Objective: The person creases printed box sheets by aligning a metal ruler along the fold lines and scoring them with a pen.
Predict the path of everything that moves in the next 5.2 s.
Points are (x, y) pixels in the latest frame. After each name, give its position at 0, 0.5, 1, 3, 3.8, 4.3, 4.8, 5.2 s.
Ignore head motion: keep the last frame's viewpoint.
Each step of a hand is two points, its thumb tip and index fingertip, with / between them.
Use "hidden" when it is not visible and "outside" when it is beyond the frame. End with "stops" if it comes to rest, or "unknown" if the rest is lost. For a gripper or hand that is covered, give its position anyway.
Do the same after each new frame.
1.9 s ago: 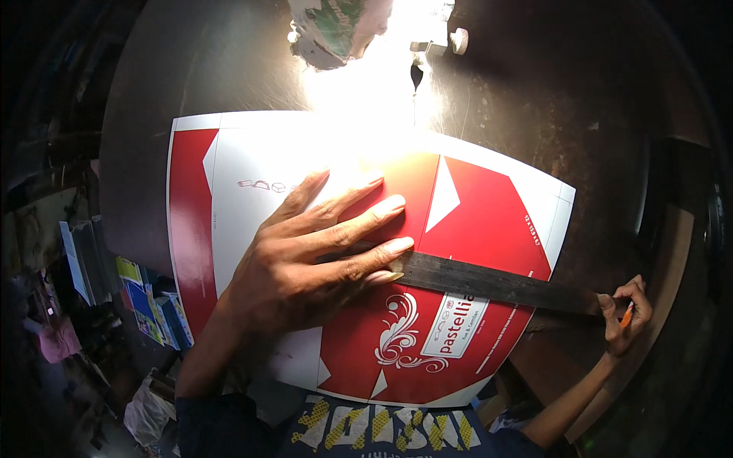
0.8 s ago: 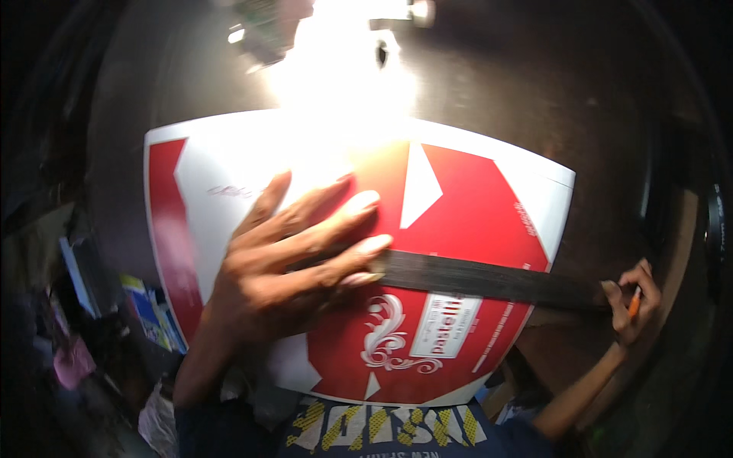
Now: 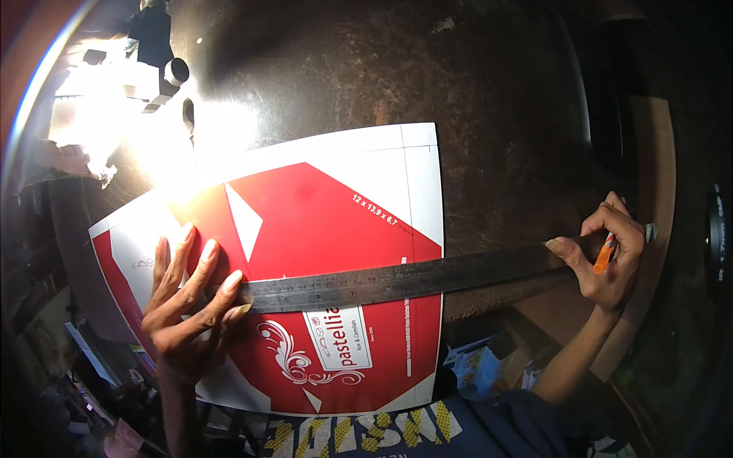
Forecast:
uncut red and white printed sheet: (275, 269) (242, 201) (229, 190) (216, 215) stops
metal ruler: (407, 278) (372, 206) (366, 286) (376, 306) (417, 315) (405, 316) (399, 326) (435, 172)
orange and white pen: (605, 254) (627, 240) (607, 242) (635, 253) (626, 265) (623, 269) (613, 263) (615, 249)
left hand: (245, 309)/(235, 274) (163, 216)/(137, 173) (249, 289)/(237, 248) (266, 326)/(261, 295) (235, 331)/(226, 300) (221, 332)/(210, 301) (223, 328)/(207, 294) (191, 294)/(138, 241)
right hand: (559, 245)/(593, 222) (594, 223)/(610, 230) (567, 233)/(593, 227) (596, 239)/(617, 237) (570, 255)/(621, 219) (571, 254)/(609, 227) (562, 249)/(615, 218) (592, 226)/(619, 224)

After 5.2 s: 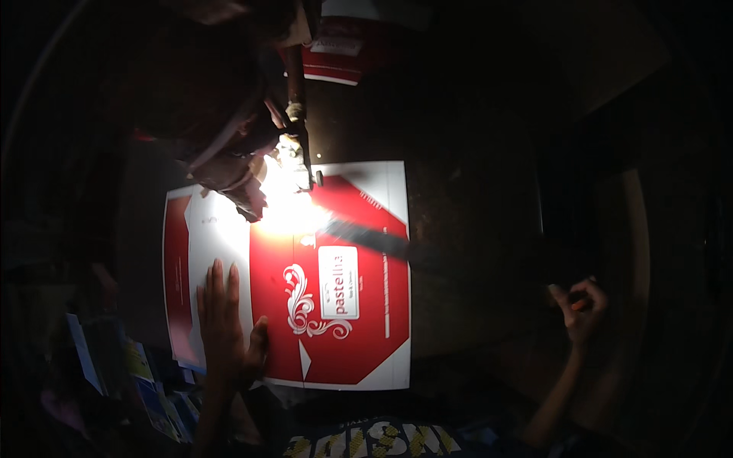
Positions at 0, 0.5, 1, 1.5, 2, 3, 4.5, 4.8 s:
uncut red and white printed sheet: (284, 281) (284, 281) (284, 281) (265, 338) (273, 345) (267, 412) stops
metal ruler: (435, 262) (480, 207) (531, 203) stops
orange and white pen: (578, 305) (579, 295) (543, 365) (414, 354) (400, 356) (407, 350) stops
die-cut red and white box blank: (341, 48) (341, 48) (335, 60) (190, 163) (150, 237) (267, 332) (273, 344) (272, 341)
left hand: (267, 318)/(233, 272) (235, 125)/(229, 122) (231, 156)/(222, 144) (201, 182)/(161, 178) (105, 238)/(98, 221) (319, 390)/(319, 357) (326, 324)/(325, 286) (319, 327)/(319, 288)
right hand: (558, 291)/(579, 285) (559, 281)/(578, 288) (504, 343)/(508, 342) (381, 368)/(391, 371) (376, 370)/(382, 368) (374, 361)/(378, 364) (383, 347)/(392, 355) (382, 347)/(393, 356)

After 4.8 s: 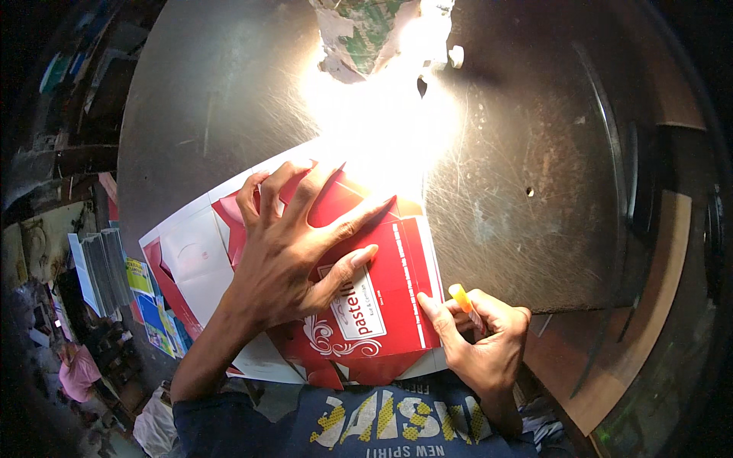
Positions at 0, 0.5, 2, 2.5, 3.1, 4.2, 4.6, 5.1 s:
metal ruler: (616, 189) (616, 189) (613, 189) (494, 234) (459, 273) (456, 277) stops
orange and white pen: (466, 306) (469, 307) (625, 272) (609, 302) (581, 295) stops
die-cut red and white box blank: (292, 269) (293, 270) (287, 215) (285, 227) (291, 233) stops
left hand: (357, 257)/(369, 205) (368, 261)/(375, 208) (381, 191)/(396, 131) (379, 291)/(347, 175) (365, 274)/(378, 248) (362, 277)/(378, 251) stops
right hand: (433, 301)/(443, 316) (432, 303)/(443, 317) (617, 270)/(620, 276) (588, 278)/(608, 289) (543, 274)/(579, 278) (543, 278)/(579, 279) stops

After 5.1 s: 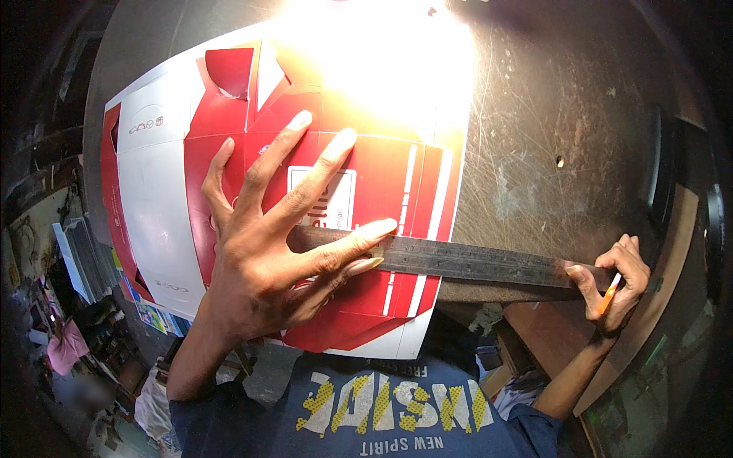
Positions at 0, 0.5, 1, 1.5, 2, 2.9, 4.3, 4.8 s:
metal ruler: (470, 261) (470, 242) (511, 220) (468, 221) (471, 222) (484, 211) (466, 226) (464, 229)
orange and white pen: (609, 293) (612, 291) (600, 269) (581, 263) (564, 288) (577, 263) (578, 236) (579, 236)
die-cut red and white box blank: (261, 204) (241, 165) (187, 28) (206, 31) (206, 31) (160, 60) (293, 200) (291, 200)
left hand: (349, 263)/(371, 231) (303, 211)/(299, 128) (253, 31)/outside (378, 240)/(363, 138) (378, 219)/(400, 191) (113, 137)/(148, 72) (368, 228)/(384, 199) (366, 232)/(384, 205)
right hand: (572, 267)/(604, 272) (573, 261)/(607, 271) (577, 249)/(599, 264) (555, 241)/(580, 246) (526, 249)/(552, 222) (554, 241)/(578, 241) (548, 228)/(574, 234) (547, 231)/(574, 235)

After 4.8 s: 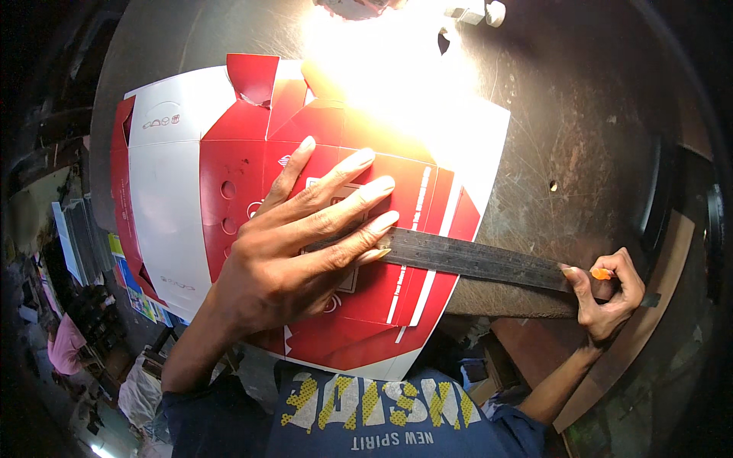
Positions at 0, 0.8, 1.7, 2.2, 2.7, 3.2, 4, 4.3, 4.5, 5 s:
metal ruler: (481, 261) (481, 262) (479, 263) (479, 265) (462, 263) (554, 208) (509, 248) (499, 257) (490, 260) (485, 258)
orange and white pen: (602, 274) (603, 273) (603, 273) (605, 276) (601, 292) (615, 266) (603, 268) (575, 317) (573, 324) (575, 328)
die-cut red and white box blank: (275, 218) (275, 218) (275, 218) (275, 218) (275, 218) (189, 3) outside stops
left hand: (364, 258)/(389, 228) (361, 258)/(381, 228) (362, 259)/(379, 225) (356, 260)/(374, 230) (305, 289)/(264, 216) (206, 25)/outside (387, 245)/(415, 198) (391, 258)/(411, 226) (391, 258)/(414, 226) (383, 255)/(409, 221)
right hand: (569, 266)/(596, 272) (566, 268)/(598, 272) (564, 269)/(599, 272) (564, 270)/(599, 276) (579, 282)/(604, 287) (607, 255)/(609, 280) (565, 251)/(596, 257) (537, 284)/(571, 255) stops

